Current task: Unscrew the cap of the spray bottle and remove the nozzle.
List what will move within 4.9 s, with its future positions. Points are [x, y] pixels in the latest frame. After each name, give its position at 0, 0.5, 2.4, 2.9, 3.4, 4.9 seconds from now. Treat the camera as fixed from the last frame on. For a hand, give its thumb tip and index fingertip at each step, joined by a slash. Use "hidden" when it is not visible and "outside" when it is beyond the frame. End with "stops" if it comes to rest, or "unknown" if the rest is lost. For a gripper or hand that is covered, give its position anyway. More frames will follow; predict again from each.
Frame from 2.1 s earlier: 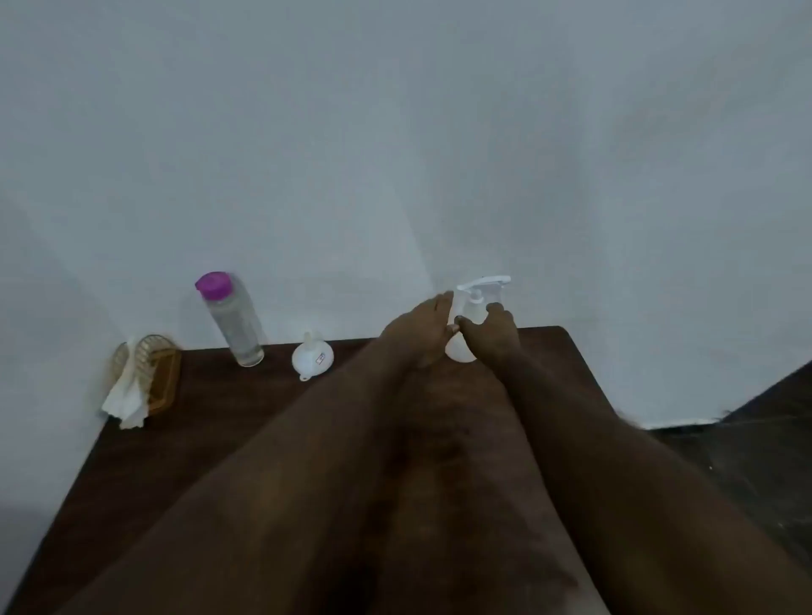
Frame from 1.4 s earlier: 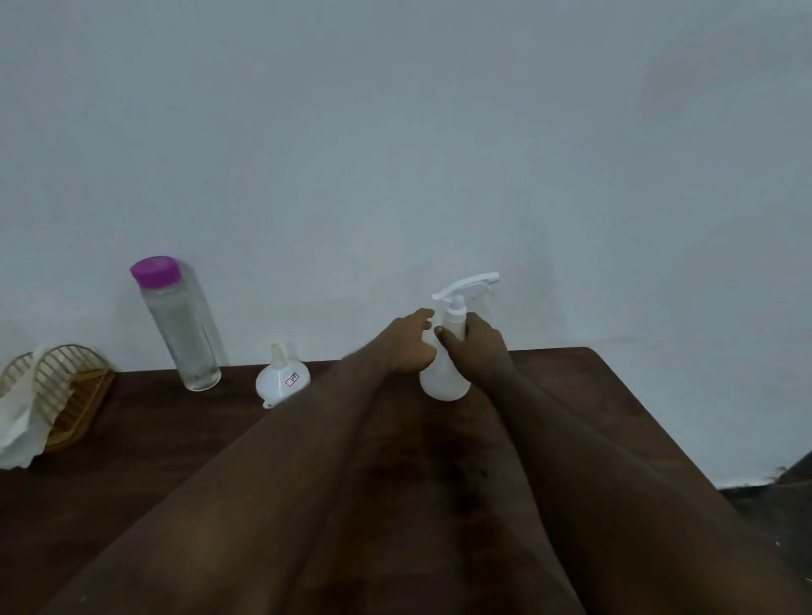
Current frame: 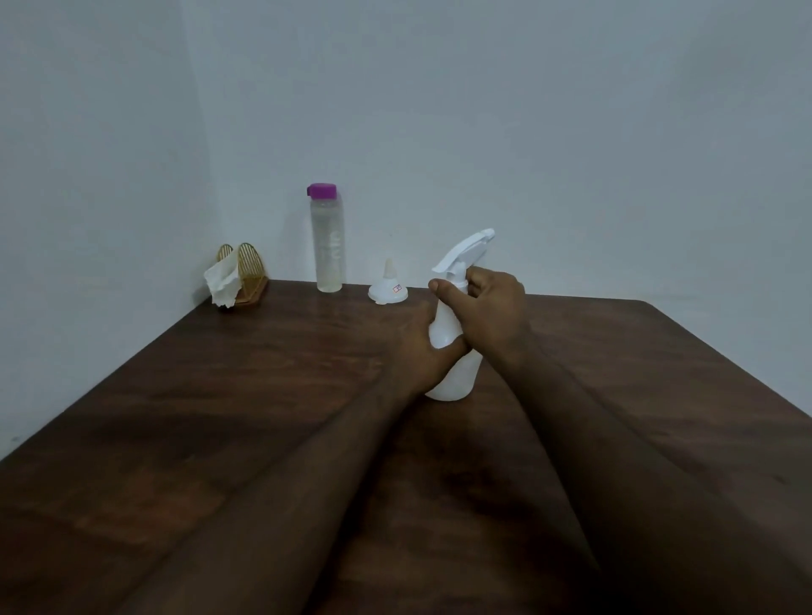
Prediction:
left hand: [404, 315]/[394, 291] [475, 337]/[443, 306] unknown
right hand: [435, 277]/[460, 304] [435, 283]/[433, 297] unknown

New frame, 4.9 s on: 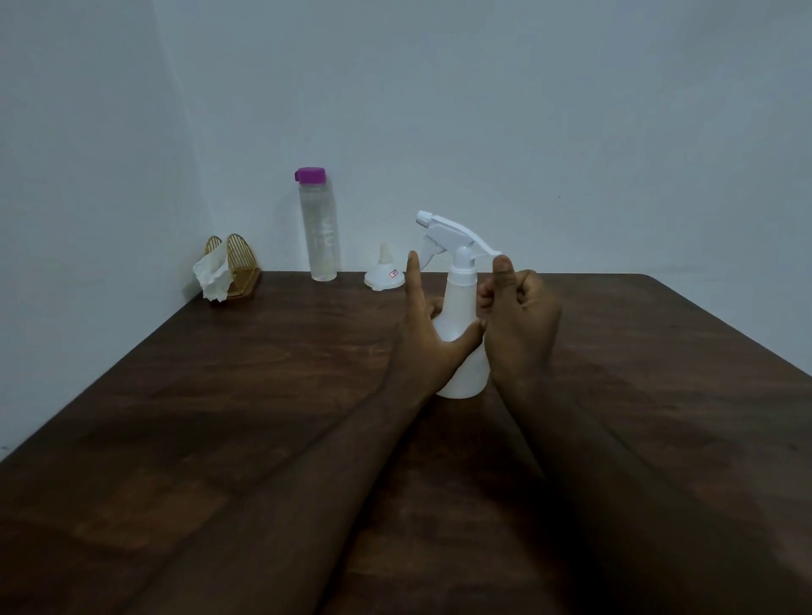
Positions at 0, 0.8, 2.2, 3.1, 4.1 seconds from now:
right hand: [506, 258]/[489, 287] [442, 277]/[471, 265] [449, 275]/[462, 266] [449, 272]/[462, 268] [445, 264]/[469, 237]

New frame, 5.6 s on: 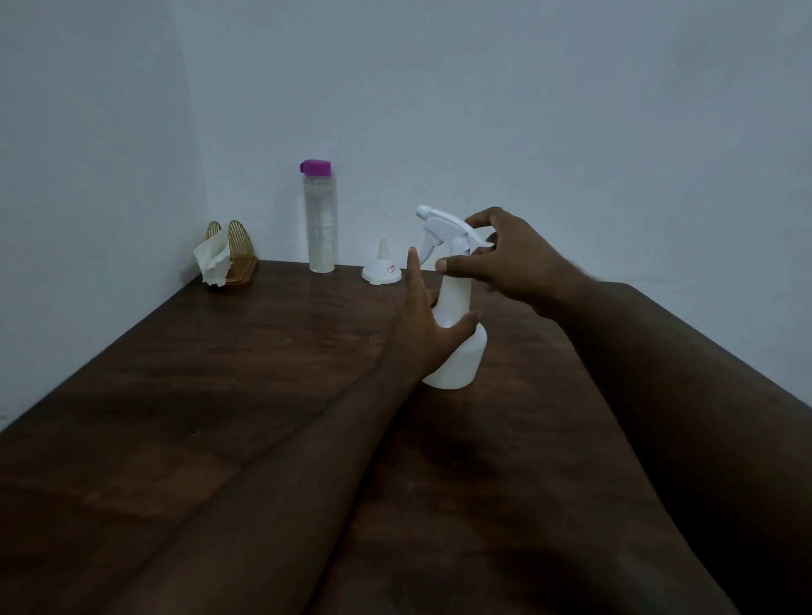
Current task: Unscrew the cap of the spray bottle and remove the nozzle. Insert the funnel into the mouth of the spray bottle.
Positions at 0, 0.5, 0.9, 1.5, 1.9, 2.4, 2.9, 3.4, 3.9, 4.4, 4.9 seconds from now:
translucent white spray bottle: [454, 339] [455, 336] [455, 335] [448, 330] [436, 323] [437, 321] [434, 322] [427, 322] [422, 316] [418, 306] [416, 307]
white trigger nozzle with tube: [452, 231] [476, 191] [572, 227] [567, 305] [574, 324] [588, 319] [585, 328] [592, 335] [617, 318] [626, 311] [626, 312]
left hand: [479, 311]/[410, 248] [478, 313]/[406, 254] [477, 311]/[448, 310] [466, 302]/[442, 300] [447, 296]/[431, 284] [446, 294]/[427, 279] [446, 293]/[423, 274] [442, 292]/[412, 269] [441, 292]/[407, 267] stops
right hand: [441, 262]/[464, 220] [471, 206]/[473, 230] [564, 212]/[565, 219] [555, 304]/[552, 318] [569, 296]/[555, 310] [585, 296]/[561, 301] [585, 303]/[562, 303] [592, 296]/[569, 296] [621, 282]/[599, 284] [633, 278]/[605, 279] [633, 276]/[605, 277]

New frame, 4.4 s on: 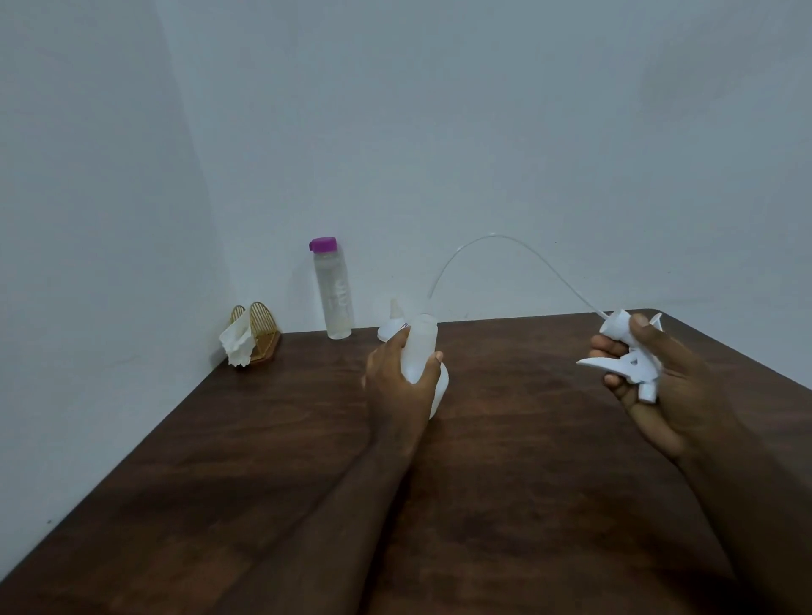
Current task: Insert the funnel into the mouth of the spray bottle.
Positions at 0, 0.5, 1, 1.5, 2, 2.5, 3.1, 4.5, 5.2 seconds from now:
translucent white spray bottle: [422, 369] [421, 370] [422, 371] [422, 370] [421, 371] [422, 371] [421, 371] [460, 398] [449, 406]
white trigger nozzle with tube: [634, 354] [633, 355] [621, 363] [636, 354] [610, 365] [574, 394] [598, 371] [593, 411] [610, 412]
left hand: [440, 351]/[405, 329] [438, 350]/[405, 329] [439, 350]/[406, 329] [439, 351]/[406, 330] [438, 351]/[404, 329] [436, 351]/[403, 330] [437, 350]/[406, 331] [431, 343]/[440, 349] [361, 336]/[397, 368]
right hand: [634, 318]/[606, 322] [633, 316]/[604, 321] [611, 329]/[590, 333] [642, 314]/[618, 317] [605, 331]/[585, 333] [566, 360]/[552, 348] [584, 354]/[567, 343] [580, 414]/[589, 414] [495, 371]/[481, 365]

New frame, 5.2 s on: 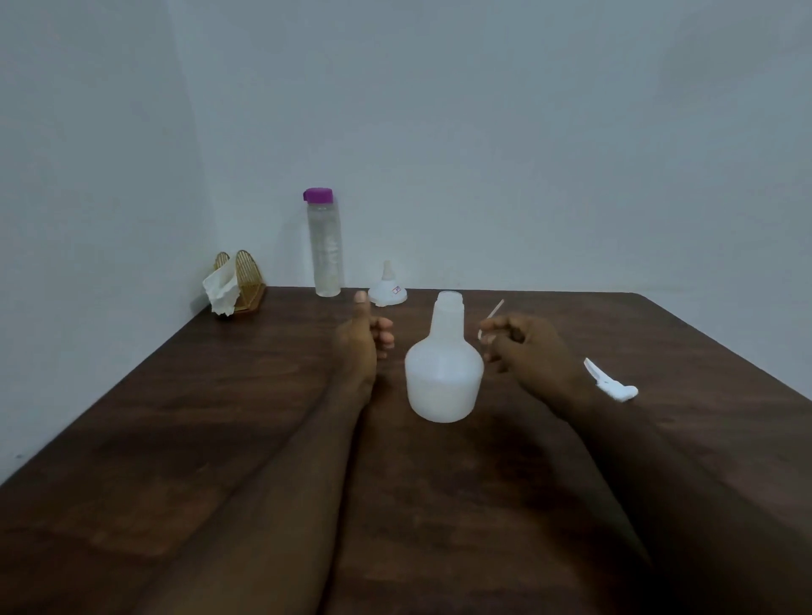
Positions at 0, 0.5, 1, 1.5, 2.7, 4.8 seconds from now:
white plastic funnel: [387, 290] [387, 290] [385, 285] [385, 286] [419, 228] [452, 265]
left hand: [360, 291]/[393, 327] [359, 298]/[375, 303] [357, 287]/[374, 300] [361, 287]/[376, 297] [384, 224]/[380, 213] unknown
right hand: [493, 337]/[479, 330] [409, 310]/[414, 301] [381, 299]/[401, 277] [373, 303]/[394, 289] [437, 175]/[447, 217] [351, 262]/[408, 225]

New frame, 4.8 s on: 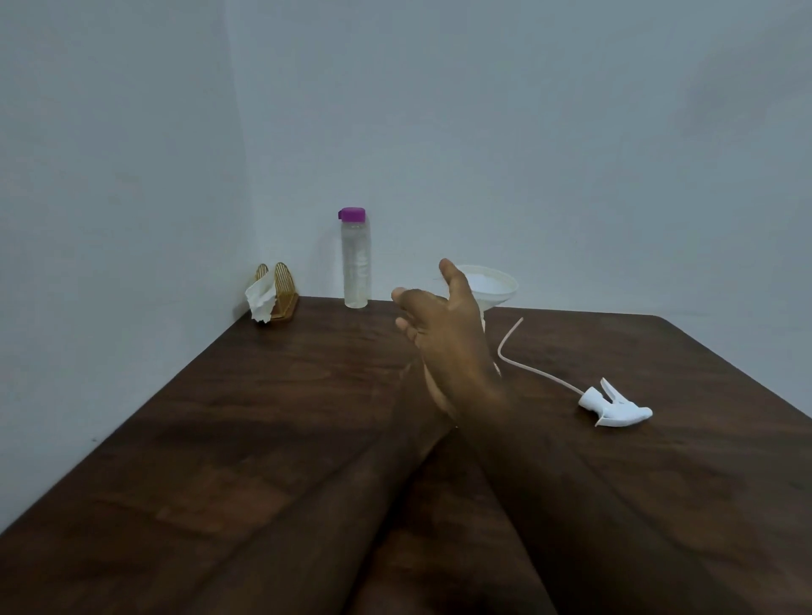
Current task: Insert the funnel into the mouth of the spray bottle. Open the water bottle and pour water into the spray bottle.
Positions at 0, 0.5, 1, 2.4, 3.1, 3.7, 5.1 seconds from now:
clear water bottle with purple cap: [355, 259] [355, 259] [348, 251] [331, 338] [496, 412] [541, 398] [555, 385]
right hand: [390, 286]/[439, 252] [359, 299]/[371, 279] [333, 272]/[362, 268] [301, 342]/[319, 328] [459, 403]/[472, 384] [500, 382]/[531, 349] [512, 365]/[557, 357]

